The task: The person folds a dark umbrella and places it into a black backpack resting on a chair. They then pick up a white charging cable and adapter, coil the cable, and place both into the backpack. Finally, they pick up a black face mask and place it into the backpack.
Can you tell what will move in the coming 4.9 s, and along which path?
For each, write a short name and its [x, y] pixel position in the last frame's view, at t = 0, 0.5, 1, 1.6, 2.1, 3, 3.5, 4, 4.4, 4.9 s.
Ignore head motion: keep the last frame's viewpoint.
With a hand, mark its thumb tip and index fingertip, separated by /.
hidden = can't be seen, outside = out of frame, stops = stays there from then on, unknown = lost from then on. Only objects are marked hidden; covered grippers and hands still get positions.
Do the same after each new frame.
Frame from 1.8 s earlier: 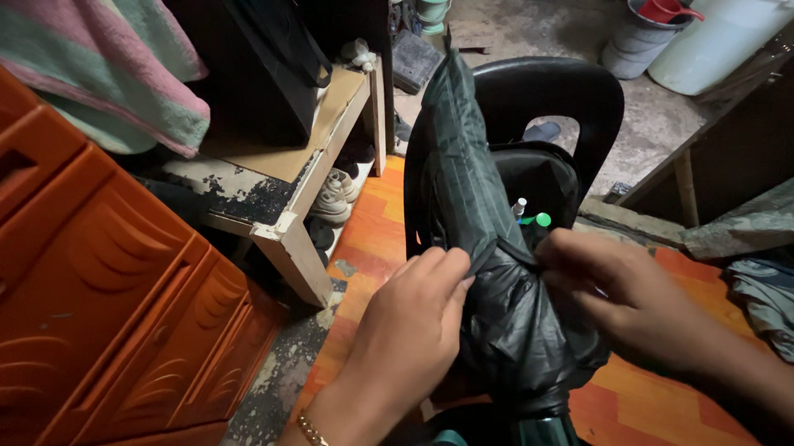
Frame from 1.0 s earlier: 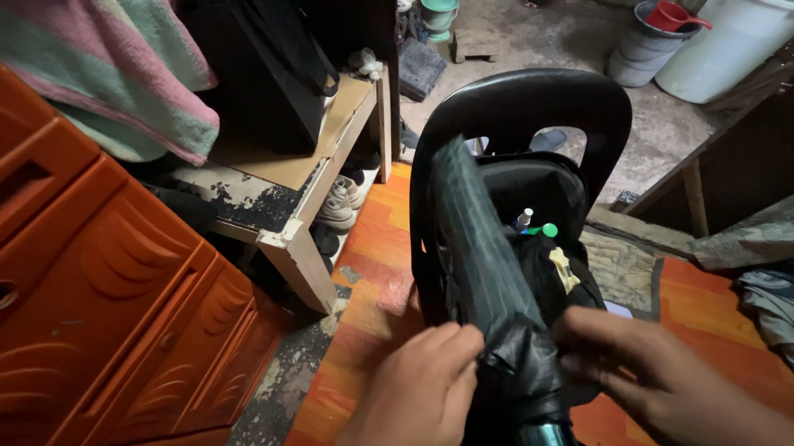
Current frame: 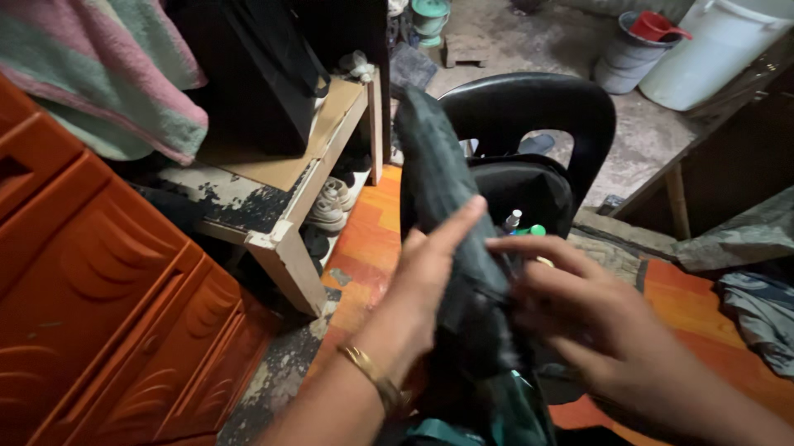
dark green folding umbrella with sleeve: [469, 266] [430, 216] [418, 265] [416, 276] [422, 283] [435, 267] [434, 245] [435, 242] [438, 241] [493, 176]
left hand: [468, 212]/[467, 233] [404, 139]/[446, 164] [369, 203]/[431, 202] [380, 217]/[425, 232] [381, 240]/[451, 223] [389, 228]/[450, 219] [408, 189]/[385, 213] [418, 181]/[402, 197] [474, 231]/[376, 202] [476, 221]/[470, 196]
right hand: [529, 334]/[526, 322] [499, 245]/[483, 236] [469, 280]/[459, 259] [474, 267]/[461, 267] [473, 293]/[461, 273] [482, 276]/[478, 255] [497, 258]/[486, 237] [489, 267]/[483, 259] [477, 278]/[460, 279] [528, 214]/[504, 231]

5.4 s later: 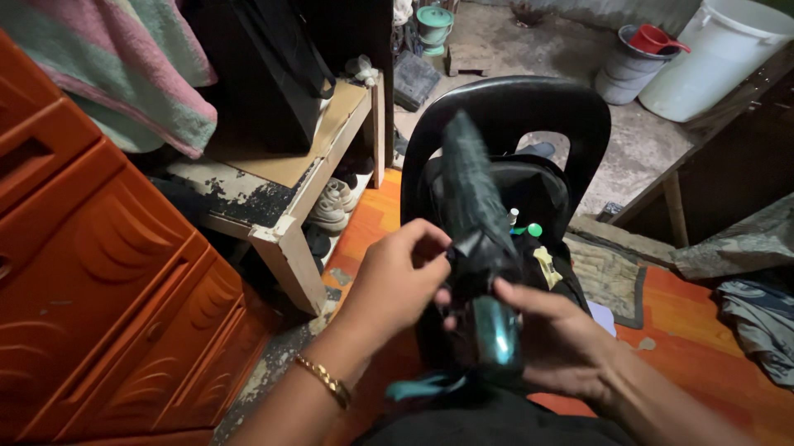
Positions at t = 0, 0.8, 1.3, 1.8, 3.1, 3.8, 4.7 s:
dark green folding umbrella with sleeve: [481, 242] [471, 269] [471, 260] [459, 257] [460, 321] [425, 200] [342, 192]
left hand: [445, 263]/[447, 258] [441, 281]/[445, 276] [438, 295]/[438, 295] [433, 289]/[431, 294] [420, 301]/[414, 300] [357, 210]/[344, 232] [272, 119]/[295, 141]
right hand: [501, 280]/[455, 283] [488, 336]/[480, 276] [527, 294]/[516, 258] [513, 318]/[503, 283] [471, 297]/[463, 298] [539, 172]/[519, 167] [441, 271]/[455, 238]

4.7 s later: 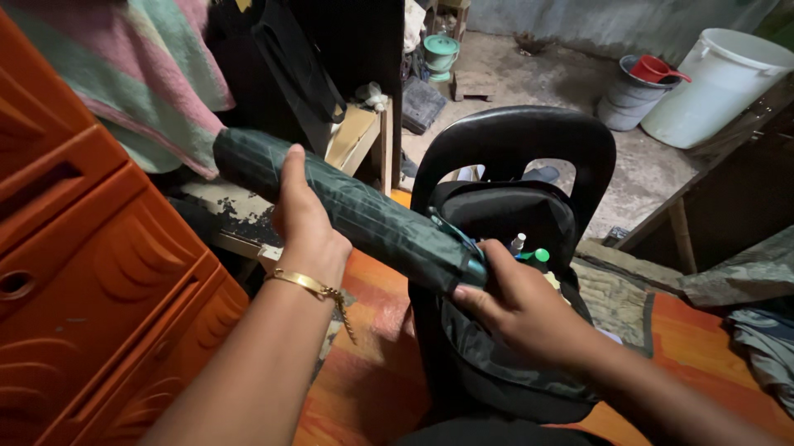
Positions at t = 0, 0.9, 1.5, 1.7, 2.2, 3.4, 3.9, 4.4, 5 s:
dark green folding umbrella with sleeve: [357, 213] [460, 213] [401, 210] [375, 207] [377, 218] [581, 260] [561, 268] [488, 261] [499, 255]
black backpack: [509, 291] [509, 291] [509, 291] [509, 291] [509, 291] [517, 289] [525, 292] [520, 295] [525, 282]
left hand: [294, 144]/[313, 164] [311, 86]/[379, 70] [334, 104]/[312, 121] [335, 144]/[334, 166] [382, 183]/[369, 200] [456, 302]/[420, 284] [431, 309]/[429, 321] [434, 313]/[437, 317] [437, 305]/[430, 300]
right hand: [453, 291]/[466, 258] [556, 301]/[513, 316] [513, 257]/[497, 296] [482, 234]/[469, 274] [408, 289]/[411, 212] [633, 260]/[630, 263] [582, 253]/[571, 250] [462, 268]/[466, 256] [501, 285]/[495, 269]

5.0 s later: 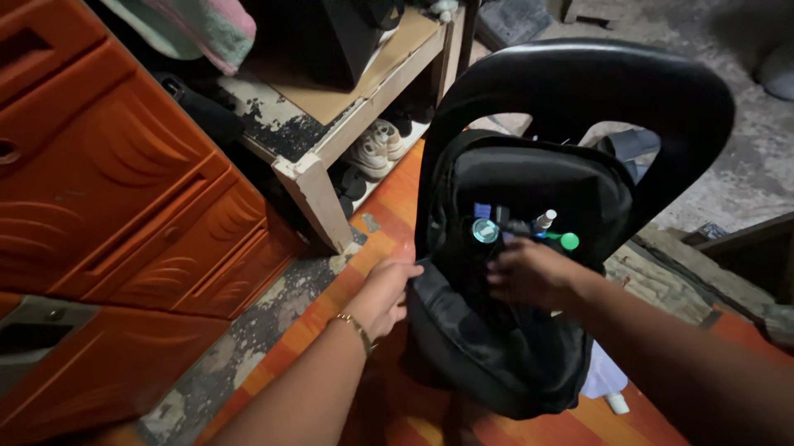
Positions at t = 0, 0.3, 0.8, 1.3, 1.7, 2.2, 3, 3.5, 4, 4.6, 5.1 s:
black backpack: [519, 273] [518, 276] [545, 274] [537, 266] [519, 267] stops
left hand: [418, 269]/[416, 262] [411, 267]/[411, 277] [492, 270]/[520, 234] [467, 284]/[464, 233] [366, 237]/[377, 225] unknown
right hand: [500, 264]/[503, 243] [569, 275]/[555, 269] [588, 297]/[570, 256] [590, 293]/[570, 265] [554, 256]/[530, 234] [141, 43]/[155, 26] unknown

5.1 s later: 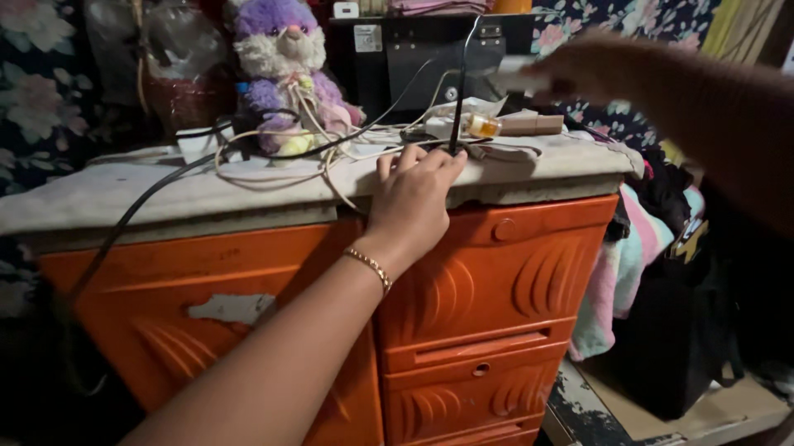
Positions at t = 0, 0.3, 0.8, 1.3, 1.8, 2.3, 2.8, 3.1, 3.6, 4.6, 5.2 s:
white charger adapter with cable: [515, 77] [467, 17] [464, 1] [570, 217] [703, 382] [655, 340] outside outside outside outside outside
left hand: [430, 190]/[464, 158] [424, 192]/[455, 171] [396, 106]/[390, 86] [452, 240]/[468, 172] [419, 168]/[424, 171] [643, 259]/[735, 247] outside outside outside outside outside
right hand: [537, 97]/[519, 75] [546, 19]/outside [547, 20]/outside [612, 223]/[544, 203] [722, 369]/[655, 347] [664, 313]/[637, 290] outside/[708, 431] outside outside outside outside

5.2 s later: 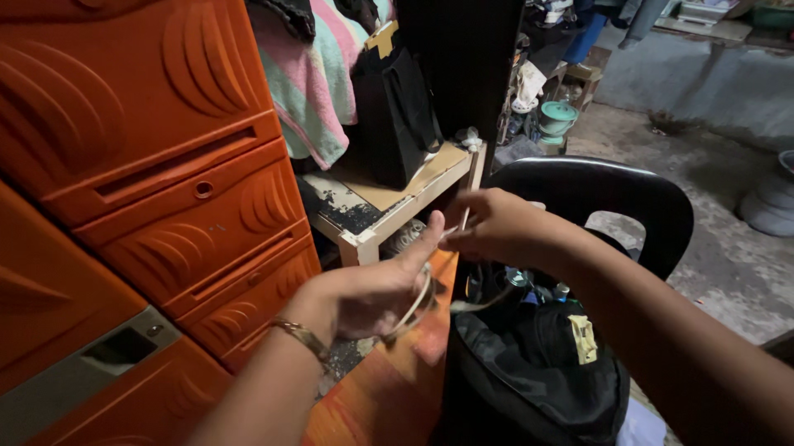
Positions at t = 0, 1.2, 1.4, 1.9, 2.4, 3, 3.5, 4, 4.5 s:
white charger adapter with cable: [422, 287] [465, 278] [502, 323] [598, 361] [644, 404] [672, 404] [705, 407] outside outside
left hand: [429, 215]/[409, 296] [464, 217]/[486, 240] [516, 278]/[524, 331] [567, 297]/[565, 321] [530, 346]/[516, 346] [581, 341]/[583, 361] [649, 324]/[671, 341] [650, 414]/[631, 379] outside
right hand: [440, 241]/[443, 235] [470, 338]/[468, 324] [539, 330]/[529, 260] [603, 321]/[579, 332] [651, 355]/[638, 365] [697, 368]/[678, 372] [723, 376]/[697, 380] [709, 444]/outside outside

